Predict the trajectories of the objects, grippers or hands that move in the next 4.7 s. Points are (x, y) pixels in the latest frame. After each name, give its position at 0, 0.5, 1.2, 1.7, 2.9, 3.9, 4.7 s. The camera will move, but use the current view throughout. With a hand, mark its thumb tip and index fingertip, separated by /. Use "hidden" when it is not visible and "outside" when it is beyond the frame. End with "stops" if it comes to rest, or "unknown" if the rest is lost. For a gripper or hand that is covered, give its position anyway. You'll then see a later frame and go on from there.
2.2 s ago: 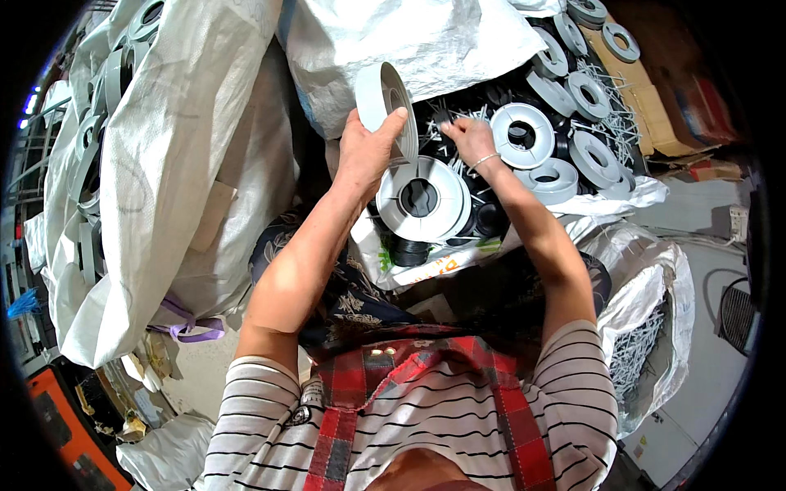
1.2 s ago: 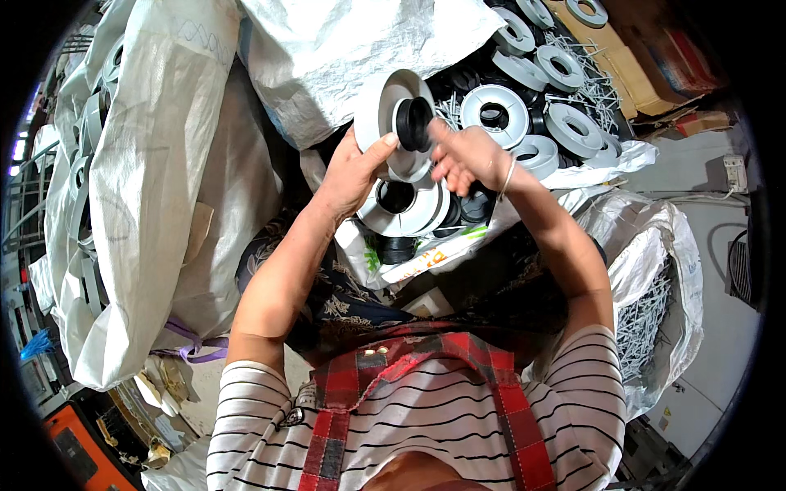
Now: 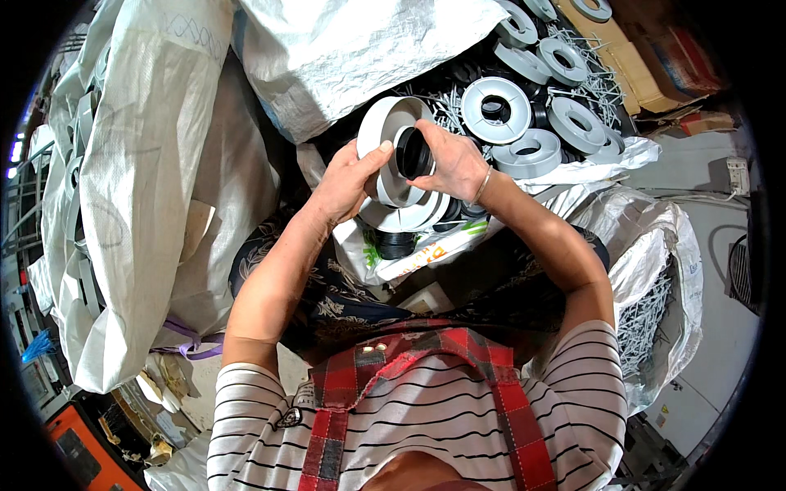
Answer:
gray plastic ring: (395, 150) (396, 143) (394, 143) (389, 152) (396, 172) (401, 151) (372, 119)
black threaded cap: (413, 152) (414, 142) (413, 145) (398, 143) (418, 171) (418, 150) (380, 118)
left hand: (388, 145)/(397, 138) (395, 145)/(398, 139) (384, 139)/(390, 137) (360, 125)/(376, 129) (389, 137)/(389, 152) (393, 156)/(398, 150) (359, 123)/(362, 116)
right hand: (412, 178)/(416, 122) (410, 173)/(419, 126) (407, 177)/(423, 123) (436, 139)/(435, 108) (420, 193)/(421, 140) (413, 177)/(430, 130) (483, 145)/(488, 123)

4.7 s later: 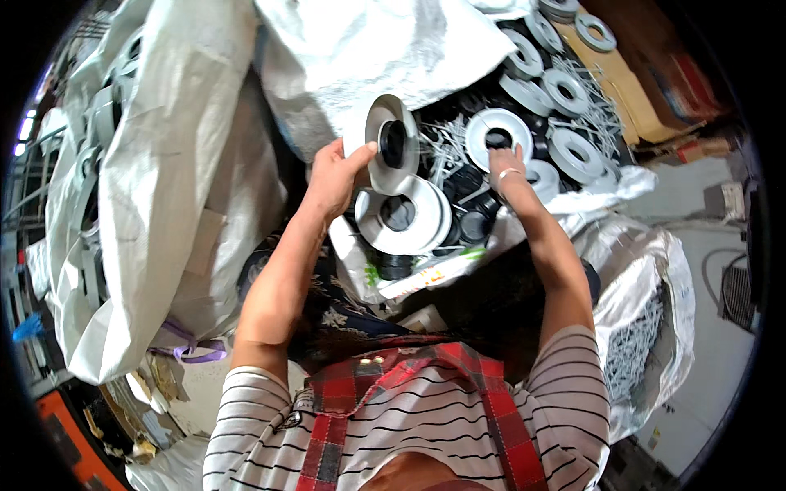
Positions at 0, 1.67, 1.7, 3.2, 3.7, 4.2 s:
gray plastic ring: (383, 144) (402, 161) (402, 162) (395, 149) (432, 162) (432, 162)
black threaded cap: (392, 144) (436, 149) (436, 150) (409, 149) hidden hidden
gray plastic ring: (499, 139) hidden hidden (474, 144) (458, 132) (394, 134)
left hand: (372, 147)/(374, 141) (423, 157)/(423, 156) (424, 161)/(423, 158) (393, 154)/(388, 145) (395, 140)/(376, 124) (388, 132)/(390, 131)
right hand: (486, 174)/(491, 153) (432, 173)/(440, 143) (431, 169)/(440, 142) (435, 156)/(452, 137) (478, 125)/(468, 124) (532, 146)/(539, 148)

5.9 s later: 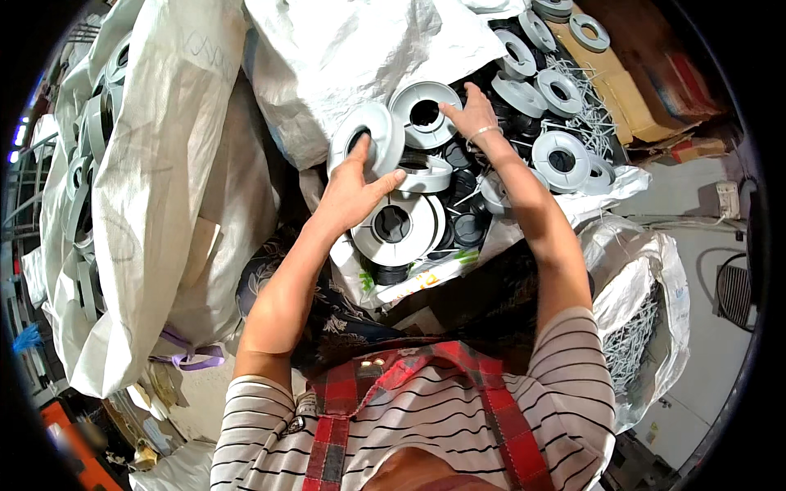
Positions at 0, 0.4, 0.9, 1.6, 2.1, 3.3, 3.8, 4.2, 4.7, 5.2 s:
gray plastic ring: (367, 144) (313, 199) stops
gray plastic ring: (425, 114) (436, 91) (369, 127) (425, 152) (425, 151) (344, 123) stops
black threaded cap: hidden hidden hidden (452, 143) (447, 145) (343, 122) stops
gray plastic ring: (497, 191) (497, 191) (497, 191) (497, 191) (497, 191) (494, 195) (445, 158) (379, 132) (373, 141) (396, 166)
left hand: (397, 171)/(368, 141) (396, 168)/(380, 121) (350, 124)/(339, 127) (420, 140)/(430, 141) (421, 165)/(426, 157) (415, 154)/(400, 131) (402, 131)/(385, 113) (387, 126)/(389, 123) (393, 134)/(393, 131) (399, 138)/(413, 138)
right hand: (433, 113)/(458, 95) (455, 87)/(477, 81) (464, 134)/(468, 102) (448, 171)/(456, 118) (435, 176)/(455, 138) (477, 185)/(499, 190) (500, 112)/(472, 130) (461, 163)/(471, 140) (455, 158)/(462, 155) (428, 144)/(439, 128)

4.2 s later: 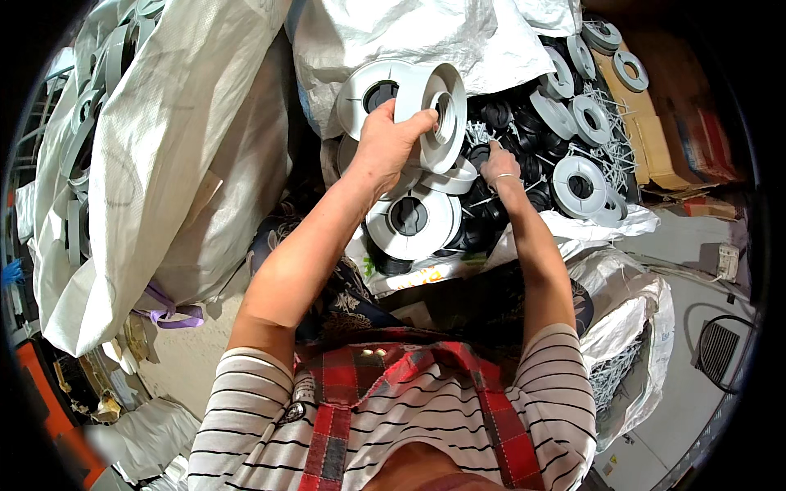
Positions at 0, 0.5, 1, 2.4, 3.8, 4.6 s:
gray plastic ring: (378, 98) (378, 98) (378, 98) (401, 99) (479, 128) (517, 178)
gray plastic ring: (436, 117) (428, 122) (451, 150) (340, 89) (529, 122) (561, 195)
black threaded cap: hidden hidden (471, 141) hidden (535, 120) (567, 192)
gray ring with black cap: (408, 217) (408, 217) (408, 217) (408, 217) (428, 208) (443, 199)
left hand: (432, 113)/(433, 110) (436, 123)/(434, 119) (445, 127)/(455, 131) (376, 117)/(340, 73) (404, 207)/(377, 192) (432, 186)/(439, 195)
right hand: (482, 164)/(496, 144) (476, 158)/(483, 157) (468, 140)/(478, 127) (413, 104)/(411, 113) (527, 146)/(518, 137) (553, 220)/(543, 207)

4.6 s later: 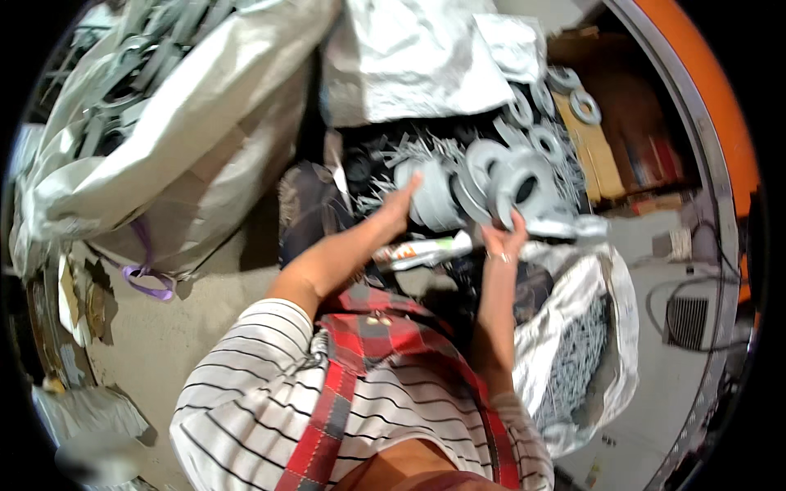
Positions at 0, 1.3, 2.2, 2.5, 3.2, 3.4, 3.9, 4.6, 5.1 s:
gray plastic ring: hidden (536, 201) (462, 155) (462, 155) hidden hidden hidden hidden hidden
gray plastic ring: (518, 142) (518, 142) (518, 142) (518, 142) (510, 164) (502, 166) stops
gray plastic ring: (551, 153) (551, 153) (551, 153) (551, 153) (460, 160) (453, 167) (362, 79) (397, 127) (419, 141)
gray plastic ring: (526, 113) (526, 113) (526, 113) (521, 115) (449, 138) stops
left hand: (419, 177)/(421, 194) (432, 127)/(428, 118) (443, 139)/(436, 128) (437, 150)/(435, 134) (435, 147)/(426, 132) (425, 203)/(457, 178) (380, 78)/(376, 96) (400, 117)/(403, 129) (408, 128)/(410, 143)
right hand: (514, 211)/(506, 203) (552, 197)/(565, 215) (526, 127)/(542, 127) (525, 124)/(551, 145) (474, 163)/(493, 159) (465, 171)/(486, 161) (398, 168)/(402, 161) (441, 144)/(439, 141) (424, 181)/(423, 136)

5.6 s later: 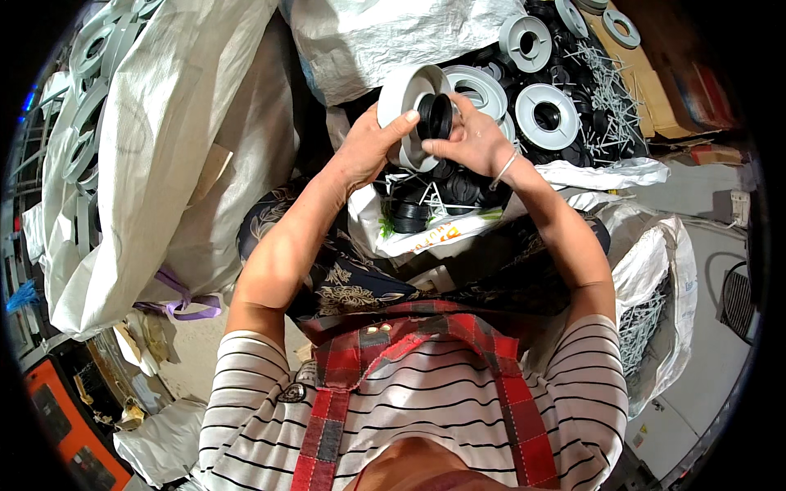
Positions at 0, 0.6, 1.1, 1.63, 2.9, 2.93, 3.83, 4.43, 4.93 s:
gray plastic ring: (414, 115) (411, 173) (422, 194) stops
gray plastic ring: (474, 95) (470, 95) (326, 96) (389, 110) (407, 164) (408, 166) (401, 175) stops
gray plastic ring: (464, 123) (464, 123) (464, 123) (464, 123) (482, 126) (482, 124) (381, 99) (431, 121) (429, 133)
black threaded cap: (435, 118) (426, 155) (419, 184) (419, 184) hidden hidden hidden hidden hidden
black threaded cap: hidden hidden hidden (416, 110) (411, 161) (409, 164) (398, 171) stops
black threaded cap: hidden hidden hidden hidden hidden hidden hidden (449, 122) (444, 139)
left hand: (413, 111)/(419, 104) (430, 171)/(402, 126) (348, 91)/(344, 95) (382, 96)/(394, 103) (429, 177)/(404, 137) (427, 166)/(404, 134) (390, 88)/(390, 95) (419, 98)/(430, 110) (420, 105)/(431, 121)
right hand: (423, 138)/(441, 111) (468, 127)/(473, 108) (376, 115)/(405, 91) (415, 135)/(417, 81) (482, 160)/(482, 136) (480, 155)/(480, 131) (504, 81)/(509, 72) (448, 150)/(450, 91) (461, 162)/(435, 110)

